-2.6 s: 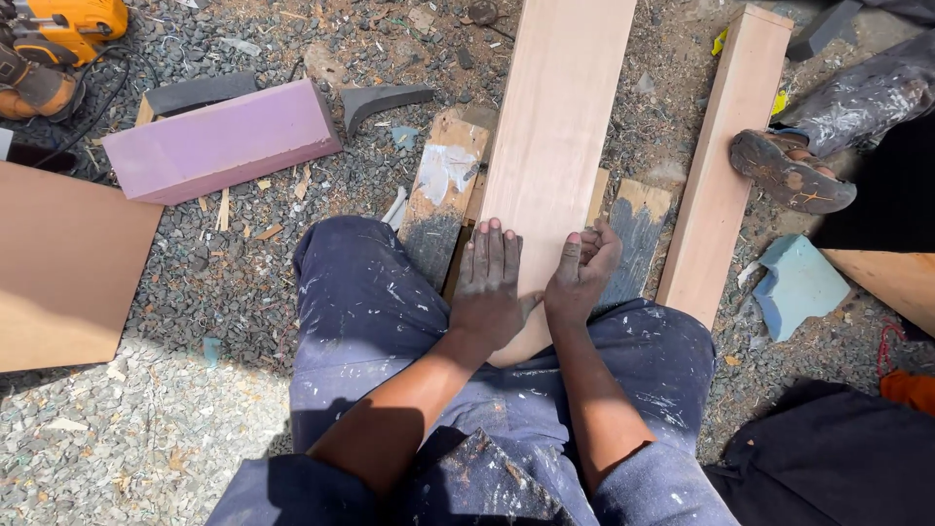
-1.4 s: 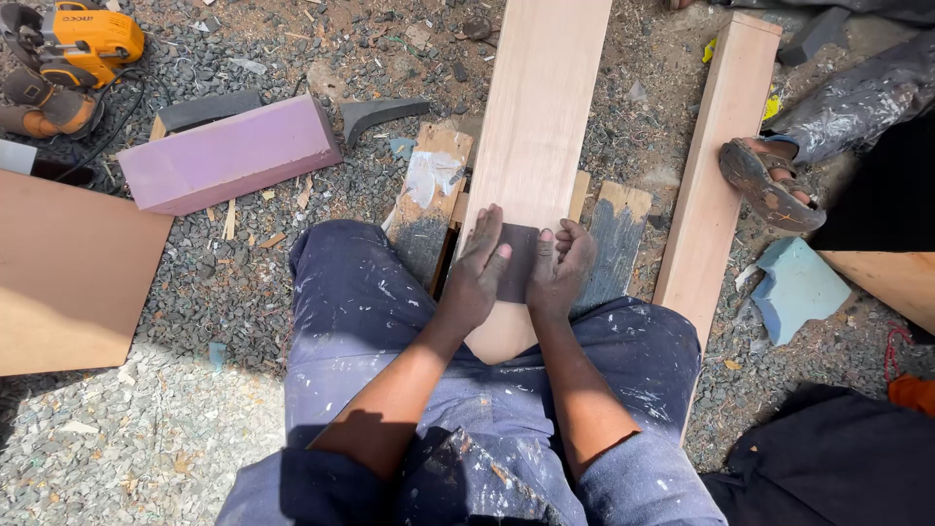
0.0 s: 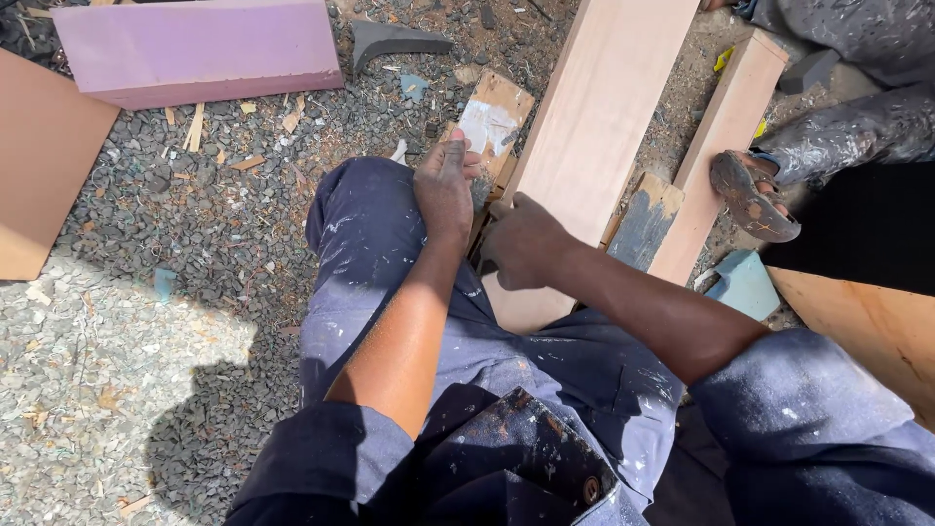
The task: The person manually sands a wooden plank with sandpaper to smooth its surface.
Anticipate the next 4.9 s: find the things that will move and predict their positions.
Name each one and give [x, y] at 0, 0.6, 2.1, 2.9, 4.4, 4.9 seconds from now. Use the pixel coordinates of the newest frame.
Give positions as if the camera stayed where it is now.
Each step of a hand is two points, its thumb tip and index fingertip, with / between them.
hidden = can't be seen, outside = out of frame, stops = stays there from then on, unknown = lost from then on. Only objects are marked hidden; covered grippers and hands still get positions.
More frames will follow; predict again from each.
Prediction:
dark sandpaper piece: [484, 241] [483, 232] [534, 261] [566, 247] [609, 175] [574, 194]
left hand: [457, 137]/[471, 144] [452, 138]/[469, 144] [473, 164]/[489, 175] [509, 198]/[496, 204] [509, 195]/[497, 205] [499, 180]/[495, 204]
right hand: [512, 253]/[508, 249] [516, 227]/[521, 221] [528, 301]/[520, 258] [546, 250]/[576, 229] [588, 168]/[633, 147] [553, 217]/[581, 165]

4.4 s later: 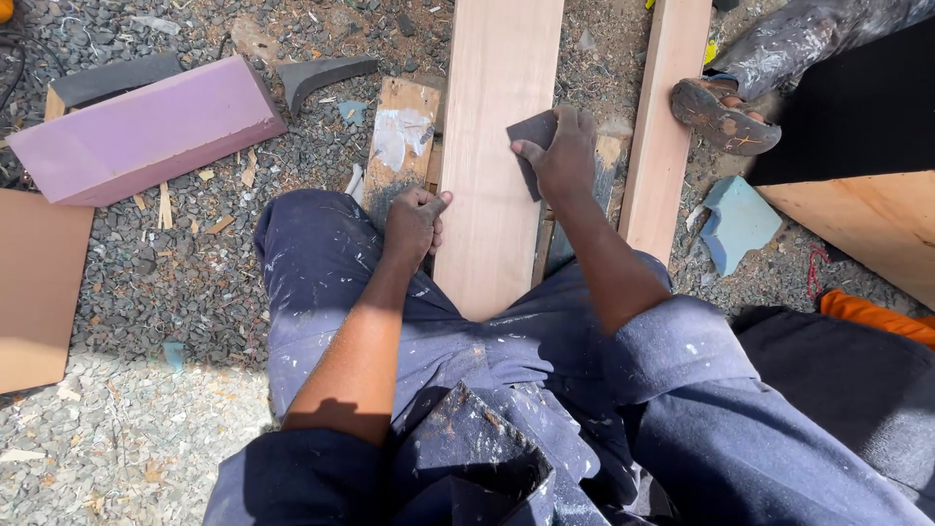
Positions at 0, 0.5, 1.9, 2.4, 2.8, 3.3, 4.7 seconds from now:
dark sandpaper piece: [536, 150] [503, 179] [535, 189] [535, 189] [447, 179] [524, 196] [497, 212]
left hand: [445, 196]/[437, 209] [432, 185]/[438, 208] [436, 187]/[441, 208] [435, 185]/[440, 207] [424, 171]/[439, 206] [421, 165]/[440, 192] [328, 172]/[435, 140]
right hand: [512, 150]/[552, 117] [490, 207]/[502, 149] [525, 218]/[536, 161] [524, 216]/[533, 161] [445, 203]/[446, 149] [507, 218]/[524, 165] [568, 202]/[526, 171]

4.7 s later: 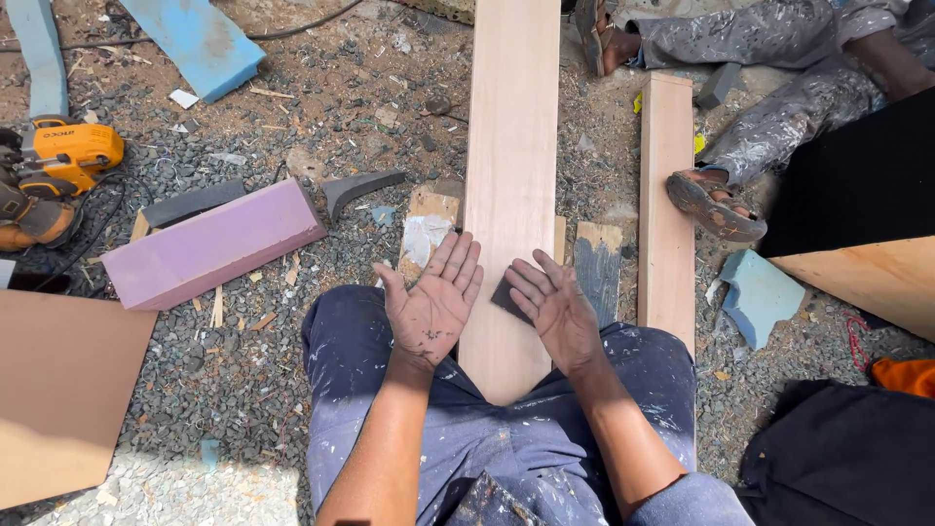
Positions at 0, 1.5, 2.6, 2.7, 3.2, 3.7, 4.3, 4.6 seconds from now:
dark sandpaper piece: [514, 294] [514, 294] [514, 294] [514, 294] [514, 294] [532, 288] [501, 320] [495, 335]
left hand: [365, 266]/[454, 231] [397, 269]/[463, 255] [390, 267]/[452, 255] [391, 267]/[452, 255] [407, 265]/[457, 257] [412, 269]/[457, 267] [421, 268]/[454, 272] [423, 267]/[454, 271]
right hand: [576, 274]/[538, 250] [599, 277]/[543, 263] [586, 274]/[535, 265] [586, 274]/[535, 265] [543, 288]/[528, 270] [507, 317]/[512, 282] [494, 350]/[477, 319] [490, 350]/[488, 323]

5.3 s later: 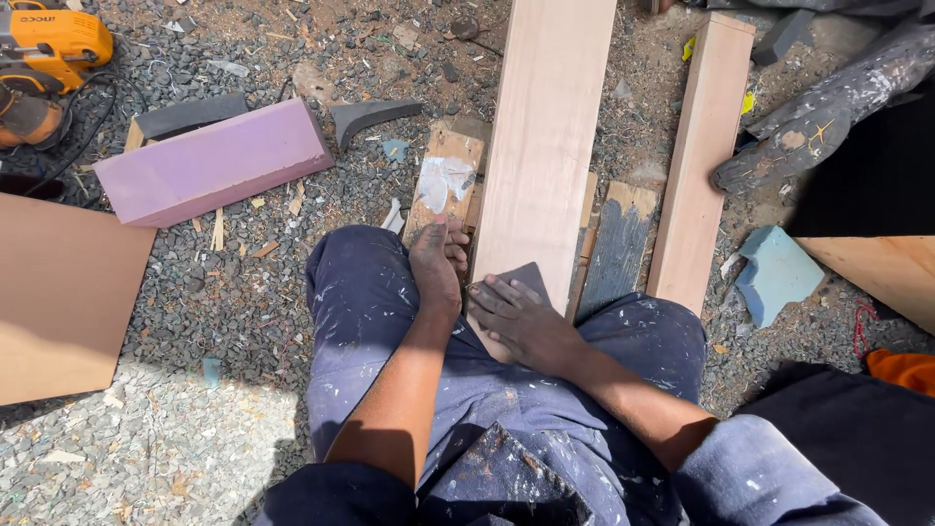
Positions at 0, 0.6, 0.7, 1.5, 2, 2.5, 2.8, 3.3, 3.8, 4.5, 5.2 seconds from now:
dark sandpaper piece: [511, 297] [529, 249] [568, 196] [541, 236] [559, 219] [553, 235] [517, 285] [512, 275] [538, 249] [525, 257] [493, 296]
left hand: [437, 222]/[456, 224] [424, 217]/[458, 208] [425, 215]/[461, 206] [422, 212]/[468, 206] [422, 213]/[469, 204] [429, 214]/[471, 204] [434, 217]/[470, 205] [453, 220]/[471, 204] [486, 232]/[476, 207] [463, 223]/[469, 203] [485, 229]/[471, 204]
right hand: [486, 328]/[468, 296] [505, 291]/[498, 251] [519, 236]/[531, 192] [522, 273]/[505, 241] [535, 249]/[535, 214] [533, 263]/[530, 230] [496, 312]/[483, 281] [496, 304]/[499, 262] [516, 279]/[530, 238] [498, 285]/[492, 253] [484, 316]/[476, 282]

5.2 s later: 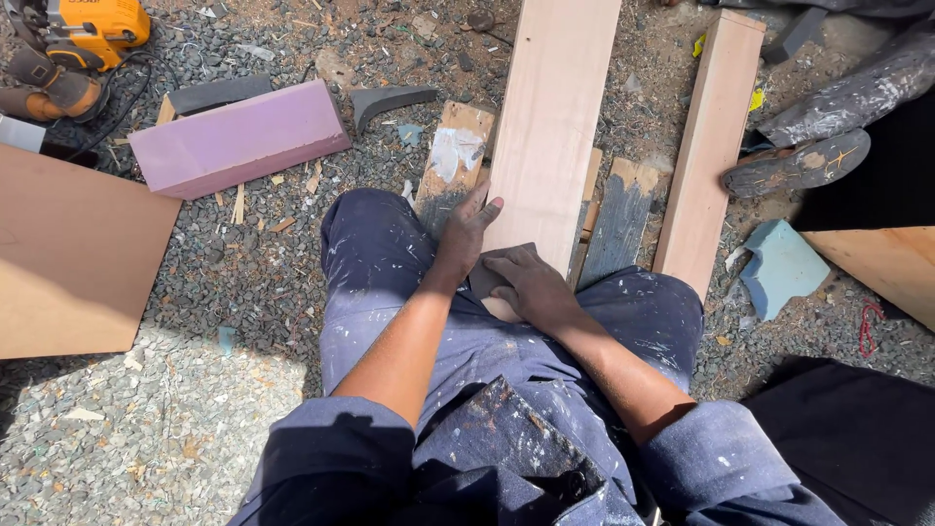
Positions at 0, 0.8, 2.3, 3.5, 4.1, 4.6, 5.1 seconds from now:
dark sandpaper piece: [504, 269] [512, 260] [516, 234] [531, 169] [529, 170] [466, 195] [475, 222]
left hand: [499, 200]/[486, 179] [492, 199]/[487, 182] [466, 178]/[485, 174] [455, 166]/[485, 167] [479, 174]/[482, 170] [467, 211]/[463, 203] [465, 233]/[476, 232]
right hand: [495, 286]/[489, 253] [503, 272]/[506, 239] [507, 253]/[535, 218] [508, 177]/[552, 157] [511, 164]/[545, 149] [529, 200]/[531, 197] [518, 209]/[522, 205]

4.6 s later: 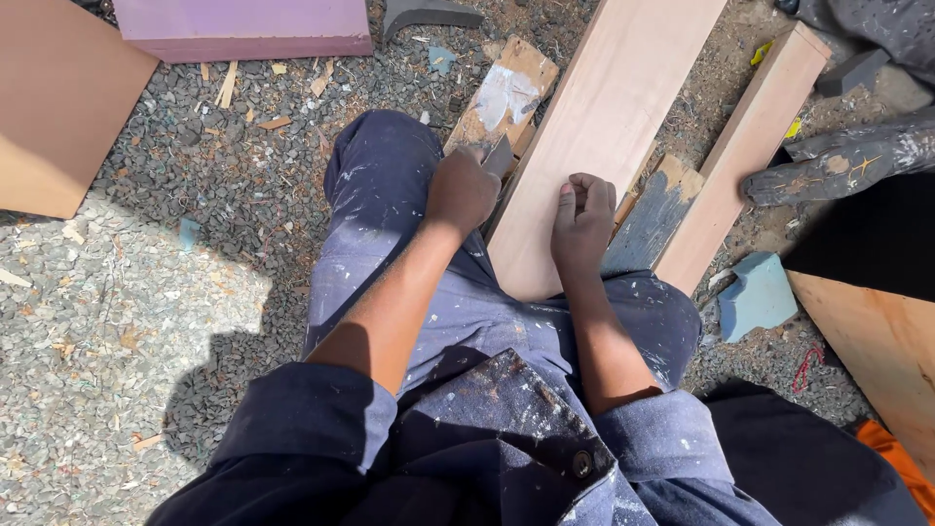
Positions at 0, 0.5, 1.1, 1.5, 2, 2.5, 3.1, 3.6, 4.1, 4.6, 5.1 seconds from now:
dark sandpaper piece: [495, 159] [498, 191] [505, 196] [500, 206] [513, 196] [517, 190] [501, 196] [504, 207] [505, 201] [503, 215] [510, 201]
left hand: [494, 178]/[489, 167] [486, 201]/[494, 202] [496, 218]/[503, 212] [499, 212]/[492, 211] [502, 213]/[499, 220] [512, 199]/[510, 211] [500, 197]/[503, 203] [501, 215]/[501, 220] [499, 198]/[501, 196] [502, 212]/[499, 218] [507, 201]/[509, 204]

